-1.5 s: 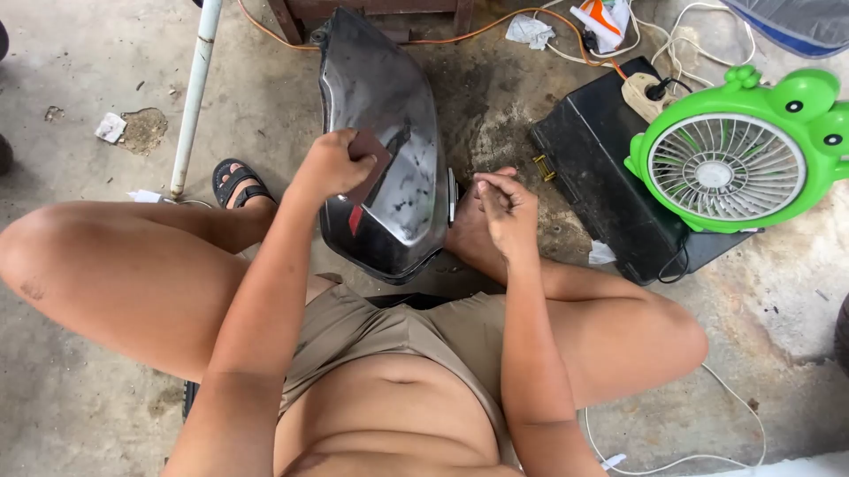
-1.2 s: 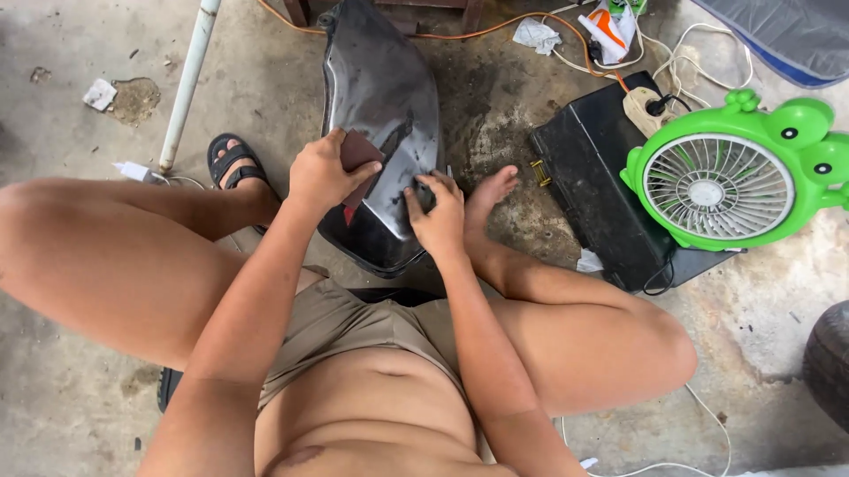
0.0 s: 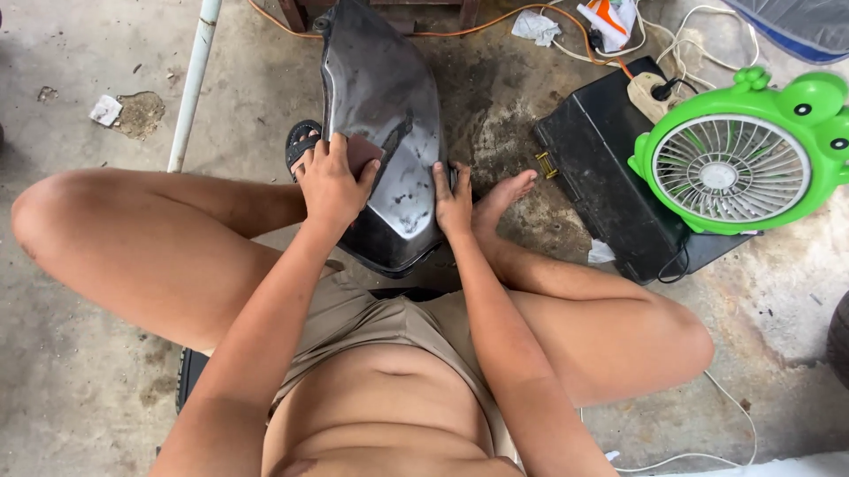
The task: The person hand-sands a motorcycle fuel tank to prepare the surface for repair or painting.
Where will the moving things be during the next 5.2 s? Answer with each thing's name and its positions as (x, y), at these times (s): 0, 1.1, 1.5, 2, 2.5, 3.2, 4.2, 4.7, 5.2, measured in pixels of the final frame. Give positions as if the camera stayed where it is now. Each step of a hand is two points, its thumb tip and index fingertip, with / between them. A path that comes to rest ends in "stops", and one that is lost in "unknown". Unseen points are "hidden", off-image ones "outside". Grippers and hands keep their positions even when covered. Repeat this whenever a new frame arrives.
reddish-brown sandpaper: (358, 159) (372, 142) (381, 143) (381, 144) (375, 138) (390, 120) (387, 115) (388, 107) (389, 105)
left hand: (376, 166)/(346, 154) (387, 153)/(358, 135) (397, 155)/(367, 139) (396, 156)/(368, 140) (391, 153)/(362, 135) (405, 132)/(378, 115) (400, 126)/(374, 115) (401, 118)/(375, 107) (401, 119)/(377, 105)
right hand: (436, 162)/(450, 162) (458, 173)/(461, 173) (459, 166)/(458, 166) (432, 137)/(433, 125) (434, 139)/(435, 128) (424, 152)/(416, 136) stops

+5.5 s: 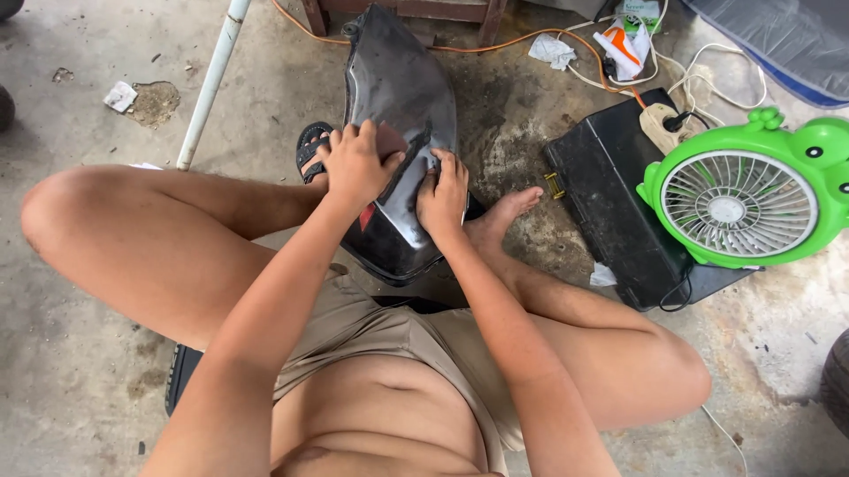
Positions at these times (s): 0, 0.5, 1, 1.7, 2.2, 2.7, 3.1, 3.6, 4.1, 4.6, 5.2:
reddish-brown sandpaper: (385, 143) (392, 138) (383, 146) (378, 173) (374, 171) (379, 160) (380, 151) (384, 154) (400, 142) (400, 149) (397, 171)
left hand: (399, 161)/(373, 143) (402, 154)/(379, 133) (396, 163)/(371, 139) (393, 183)/(364, 123) (414, 219)/(400, 176) (422, 224)/(399, 166) (425, 214)/(403, 156) (428, 223)/(403, 161) (441, 197)/(416, 147) (444, 203)/(418, 152) (440, 239)/(413, 174)
right hand: (433, 170)/(431, 149) (435, 168)/(433, 148) (434, 166)/(433, 148) (432, 167)/(433, 150) (429, 161)/(433, 149) (446, 160)/(440, 150) (439, 175)/(451, 142) (428, 164)/(440, 153) (427, 169)/(445, 154) (441, 166)/(456, 150) (439, 178)/(430, 178)

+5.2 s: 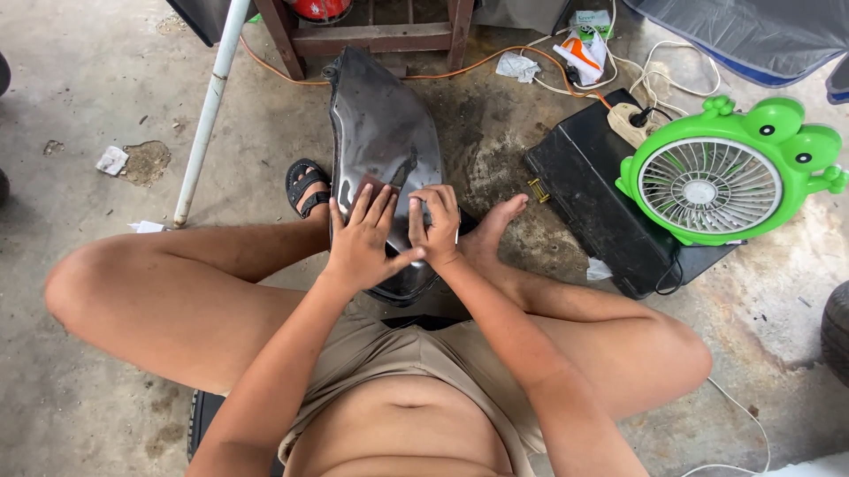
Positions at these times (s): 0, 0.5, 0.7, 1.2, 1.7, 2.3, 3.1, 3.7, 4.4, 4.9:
reddish-brown sandpaper: (375, 196) (374, 196) (376, 193) (374, 189) (371, 198) (364, 197) (362, 212) (364, 209) (366, 198) (368, 197)
left hand: (425, 255)/(392, 197) (424, 259)/(392, 198) (423, 242)/(394, 194) (423, 242)/(395, 189) (416, 263)/(391, 199) (416, 267)/(384, 201) (416, 283)/(381, 217) (415, 275)/(382, 214) (419, 249)/(386, 199) (419, 248)/(388, 198)
right hand: (415, 197)/(407, 199) (412, 192)/(421, 225) (419, 190)/(423, 224) (424, 187)/(425, 223) (418, 190)/(422, 226) (402, 197)/(416, 226) (406, 196)/(417, 228) (399, 193)/(414, 168) stops

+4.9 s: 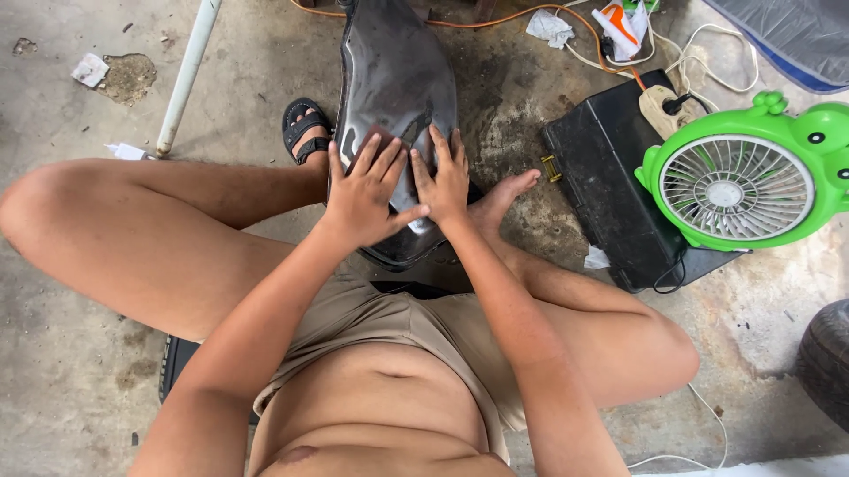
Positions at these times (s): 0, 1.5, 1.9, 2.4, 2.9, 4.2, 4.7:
reddish-brown sandpaper: (381, 148) (368, 156) (363, 160) (365, 163) (366, 168) (375, 152) (375, 153)
left hand: (429, 212)/(401, 153) (420, 230)/(391, 165) (410, 238)/(384, 171) (414, 243)/(384, 176) (413, 247)/(385, 179) (426, 212)/(397, 153) (432, 221)/(399, 161)

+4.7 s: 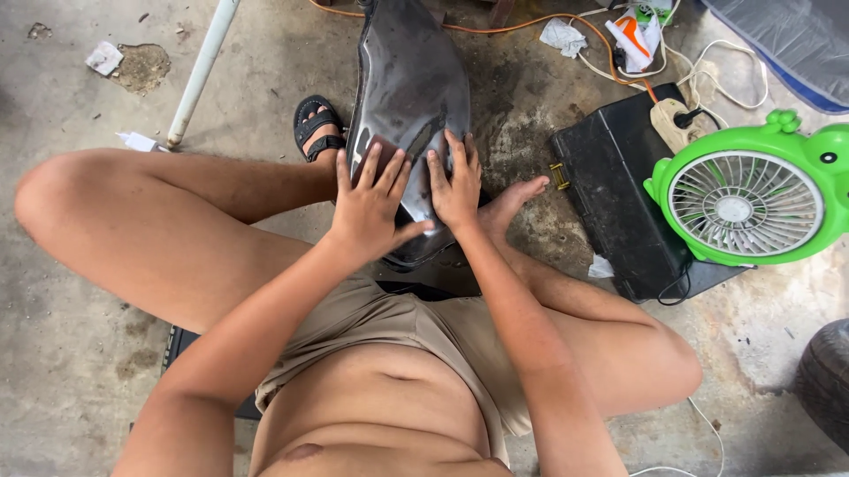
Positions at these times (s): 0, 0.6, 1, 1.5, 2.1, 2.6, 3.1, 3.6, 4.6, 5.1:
reddish-brown sandpaper: (382, 156) (393, 146) stops
left hand: (435, 226)/(405, 166) (441, 208)/(415, 150) (442, 214)/(416, 153) (445, 204)/(419, 150) (449, 213)/(421, 152) stops

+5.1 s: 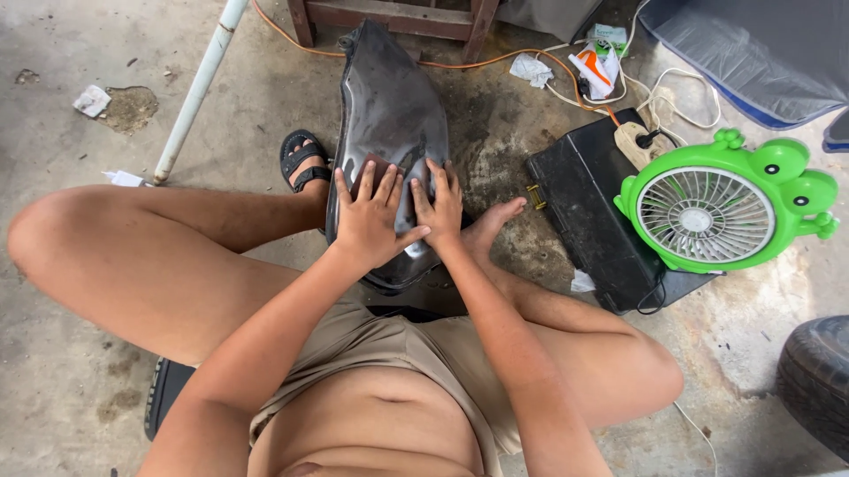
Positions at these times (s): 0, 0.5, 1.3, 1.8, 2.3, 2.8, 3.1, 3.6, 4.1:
reddish-brown sandpaper: (378, 174) (379, 174) (358, 204) (357, 197) (354, 194) (362, 177) (350, 187) (340, 182) (328, 170)
left hand: (428, 233)/(399, 177) (430, 235)/(398, 177) (409, 271)/(378, 207) (411, 261)/(377, 200) (411, 259)/(375, 201) (407, 231)/(384, 180) (369, 248)/(366, 180) (337, 202)/(349, 152) (310, 165)/(310, 144)

